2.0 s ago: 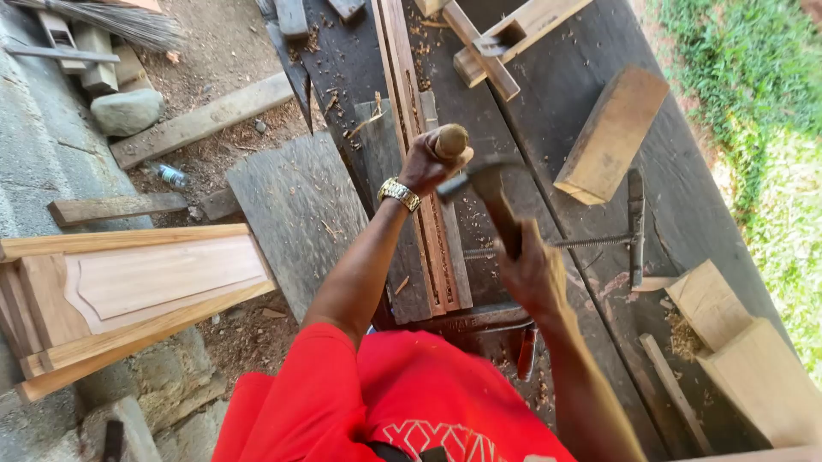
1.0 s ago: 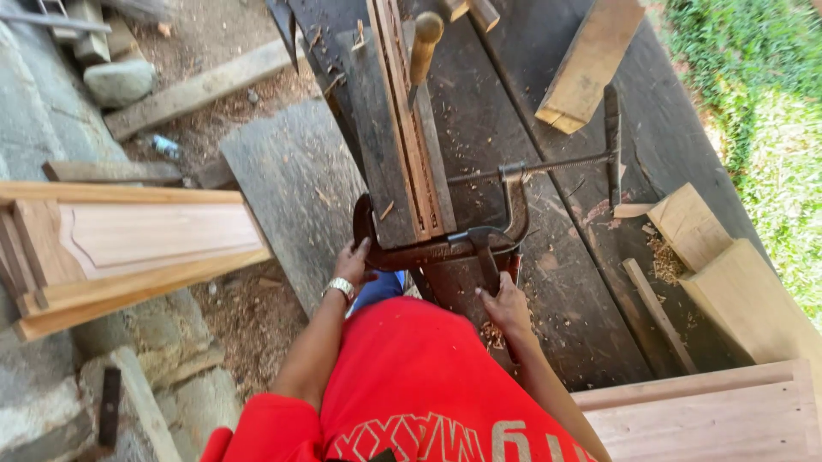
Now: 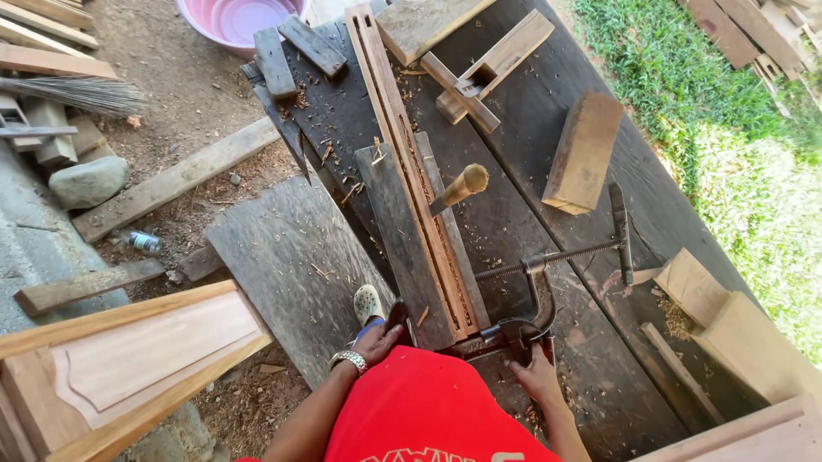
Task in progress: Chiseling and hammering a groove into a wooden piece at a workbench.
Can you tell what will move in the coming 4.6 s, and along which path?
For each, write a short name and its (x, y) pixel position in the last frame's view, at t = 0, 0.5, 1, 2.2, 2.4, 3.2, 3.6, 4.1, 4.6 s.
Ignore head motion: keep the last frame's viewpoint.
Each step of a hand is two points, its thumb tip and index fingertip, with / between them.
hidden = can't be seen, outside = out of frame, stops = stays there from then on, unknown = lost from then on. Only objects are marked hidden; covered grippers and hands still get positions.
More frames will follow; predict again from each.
claw hammer: (516, 341) (502, 339) (499, 331) (520, 324) (548, 303) (547, 290) (554, 286) (562, 265) (580, 202)
wooden-handled chisel: (459, 190) (459, 190) (459, 190) (462, 130) (472, 140) (477, 152) (475, 150) (476, 158) (470, 168)
left hand: (400, 328)/(396, 329) (385, 307)/(382, 304) (384, 243)/(368, 221) (493, 143)/(477, 145) (500, 154)/(480, 153) (504, 168)/(488, 162) (503, 166)/(487, 162) (502, 174)/(488, 167) (494, 182)/(485, 172)
right hand: (507, 364)/(526, 346) (493, 355)/(529, 337) (501, 358)/(512, 346) (510, 365)/(525, 343) (529, 342)/(540, 331) (534, 328)/(552, 296) (538, 326)/(558, 293) (545, 307)/(564, 277) (556, 247)/(591, 214)

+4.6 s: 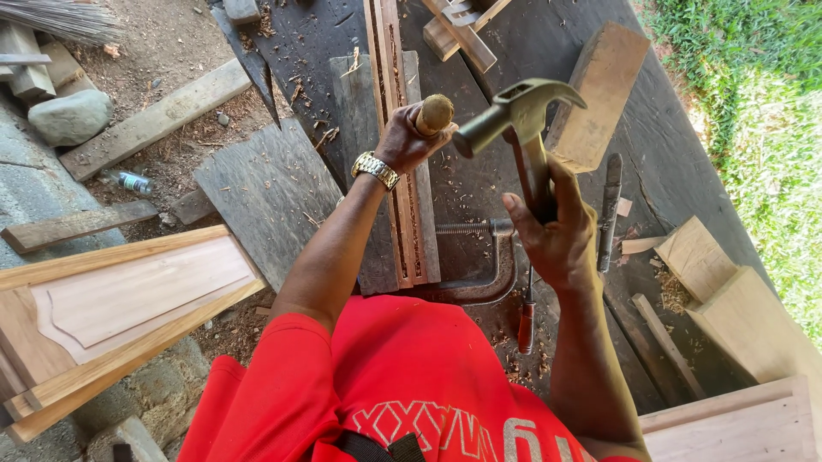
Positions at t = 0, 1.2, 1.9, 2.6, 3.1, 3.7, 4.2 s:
claw hammer: (529, 145) (518, 128) (473, 138) (506, 155) (516, 150) (539, 129) (553, 148)
wooden-handled chisel: (430, 118) (418, 121) (423, 104) (428, 86) (434, 101) (437, 126) (429, 133)
left hand: (454, 132)/(445, 122) (446, 139)/(441, 127) (422, 112)/(432, 115) (455, 104)/(442, 103) (457, 119)/(447, 114) (461, 141)/(461, 125) (454, 150)/(447, 138)
right hand: (507, 195)/(541, 158) (490, 179)/(526, 132) (495, 178)/(507, 136) (496, 206)/(523, 156) (503, 205)/(531, 153) (511, 182)/(554, 131) (505, 183)/(550, 138)

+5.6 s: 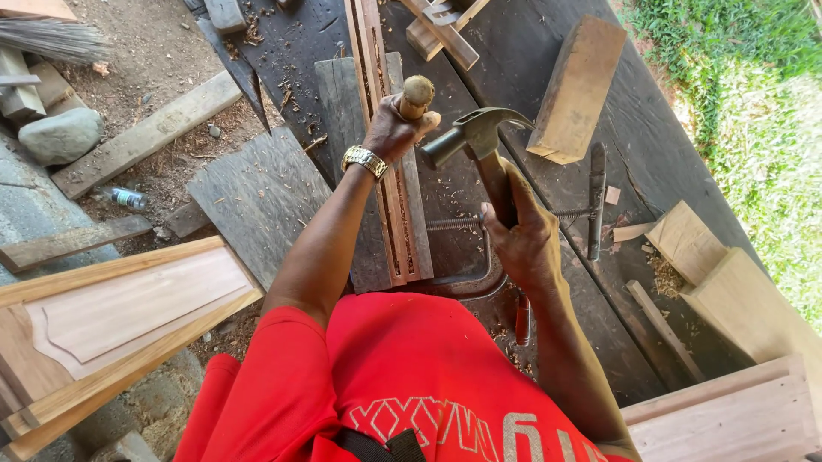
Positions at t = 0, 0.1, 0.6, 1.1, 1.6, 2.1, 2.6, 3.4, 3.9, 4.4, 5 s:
claw hammer: (487, 159) (491, 156) (501, 145) (449, 151) (449, 153) (482, 156) (489, 155) (445, 153) (455, 157) (488, 169) (503, 160)
wooden-handled chisel: (414, 99) (415, 103) (420, 131) (417, 127) (414, 123) (410, 119) (416, 122) hidden hidden (411, 112) (423, 125)
left hand: (439, 119)/(426, 117) (440, 121)/(428, 121) (442, 149)/(438, 133) (440, 155)/(434, 142) (438, 154)/(437, 139) (435, 135)/(430, 138) (431, 140)/(427, 132) (437, 162)/(433, 154) (430, 154)/(429, 154) (437, 129)/(428, 127) (446, 139)/(433, 136)
right hand: (484, 211)/(505, 161) (487, 211)/(508, 161) (493, 198)/(520, 146) (473, 203)/(481, 149) (482, 195)/(492, 153) (479, 207)/(502, 158) (483, 208)/(506, 157) (473, 208)/(479, 154) (474, 211)/(483, 158) (483, 219)/(507, 168) (494, 213)/(521, 163)

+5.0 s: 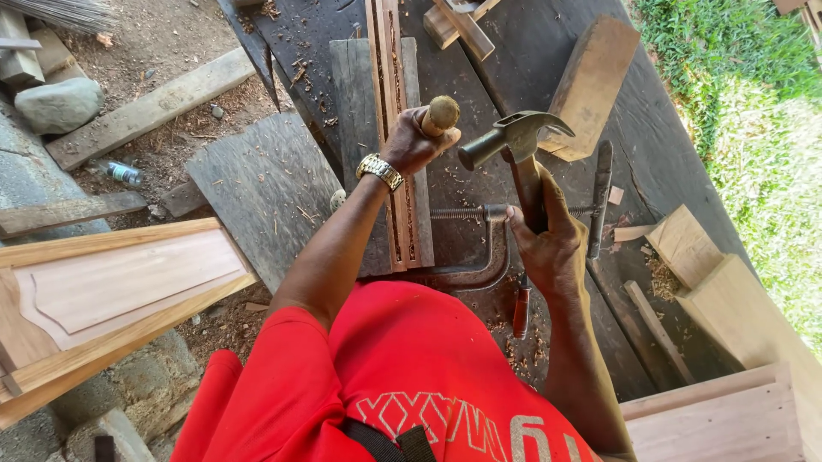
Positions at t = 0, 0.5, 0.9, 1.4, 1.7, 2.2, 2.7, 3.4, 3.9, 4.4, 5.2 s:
claw hammer: (521, 159) (524, 158) (522, 155) (462, 154) (517, 151) (483, 154) (497, 164) (507, 166) (536, 149) (487, 160) (475, 167)
wooden-handled chisel: (438, 118) (436, 117) (434, 128) (427, 135) (424, 139) (427, 136) (431, 132) (433, 122) (434, 141) hidden hidden
left hand: (460, 134)/(447, 131) (458, 133)/(445, 132) (455, 146)/(447, 134) (448, 160)/(444, 148) (450, 158)/(443, 148) (434, 142)/(438, 139) (450, 135)/(455, 136) (456, 142)/(443, 138) (456, 163)/(455, 142) (439, 145)/(443, 148) (449, 169)/(444, 165)
right hand: (508, 212)/(540, 163) (509, 212)/(541, 165) (510, 209)/(542, 159) (480, 197)/(494, 150) (494, 194)/(531, 147) (482, 203)/(507, 159) (490, 216)/(516, 166) (501, 219)/(528, 170) (514, 201)/(553, 152) (486, 209)/(508, 157) (491, 216)/(505, 166)

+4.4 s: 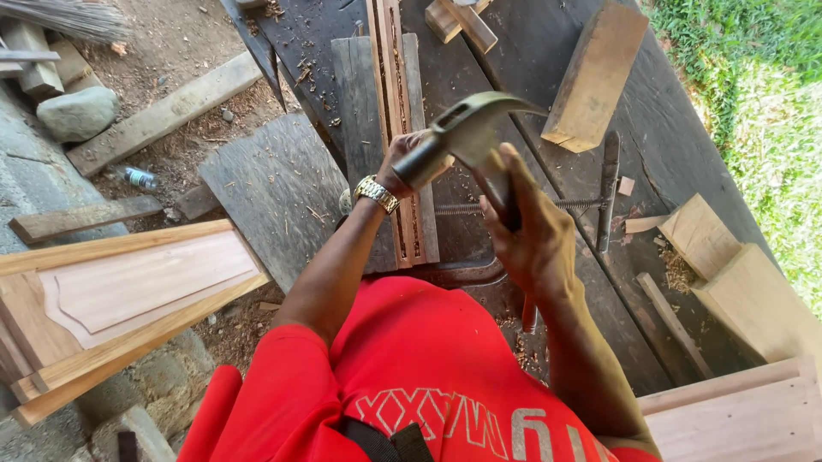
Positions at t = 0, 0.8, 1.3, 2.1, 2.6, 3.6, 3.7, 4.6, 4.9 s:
claw hammer: (483, 157) (473, 164) (503, 169) (517, 149) (467, 162) (474, 171) (467, 161) (510, 168) (512, 162)
wooden-handled chisel: hidden hidden (427, 116) (436, 141) hidden hidden hidden (435, 135) (439, 143)
left hand: (439, 145)/(443, 147) (450, 168)/(445, 164) (451, 133)/(443, 128) (452, 158)/(449, 148) (452, 170)/(449, 161) (442, 152)/(446, 159) (430, 145)/(439, 153) (457, 151)/(447, 147) (457, 160)/(452, 150)
right hand: (485, 206)/(503, 152) (491, 213)/(503, 162) (497, 218)/(520, 167) (505, 204)/(537, 152) (483, 211)/(494, 155) (489, 221)/(498, 164) (492, 213)/(502, 159) (499, 218)/(524, 170) (499, 212)/(525, 162)

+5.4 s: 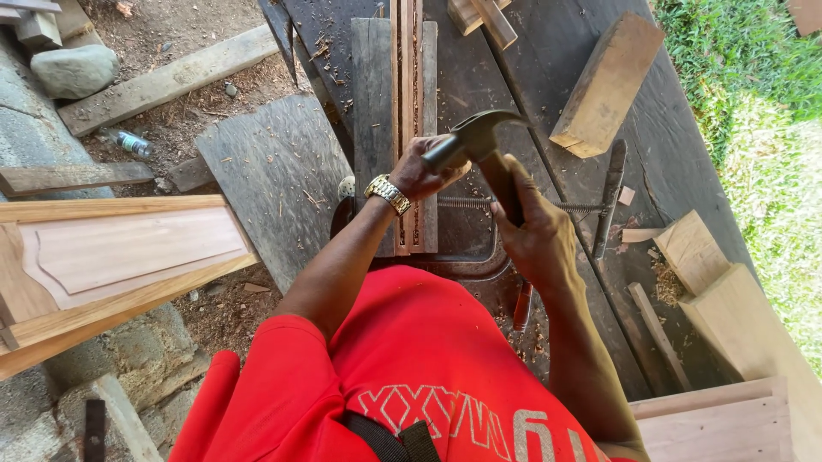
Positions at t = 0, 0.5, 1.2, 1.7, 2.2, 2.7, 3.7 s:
claw hammer: (488, 159) (480, 164) (481, 164) (516, 178) (525, 175) (504, 162) (521, 182)
wooden-handled chisel: hidden hidden hidden (443, 130) (447, 137) (437, 154) (439, 162)
left hand: (464, 169)/(462, 155) (462, 174)/(462, 157) (453, 156)/(457, 153) (460, 149)/(458, 140) (464, 155)/(457, 148) (462, 180)/(462, 162) (460, 178)/(457, 161)
right hand: (498, 206)/(518, 156) (498, 213)/(506, 160) (502, 215)/(518, 169) (507, 222)/(538, 178) (511, 219)/(543, 176) (498, 208)/(529, 158) (513, 209)/(551, 172)

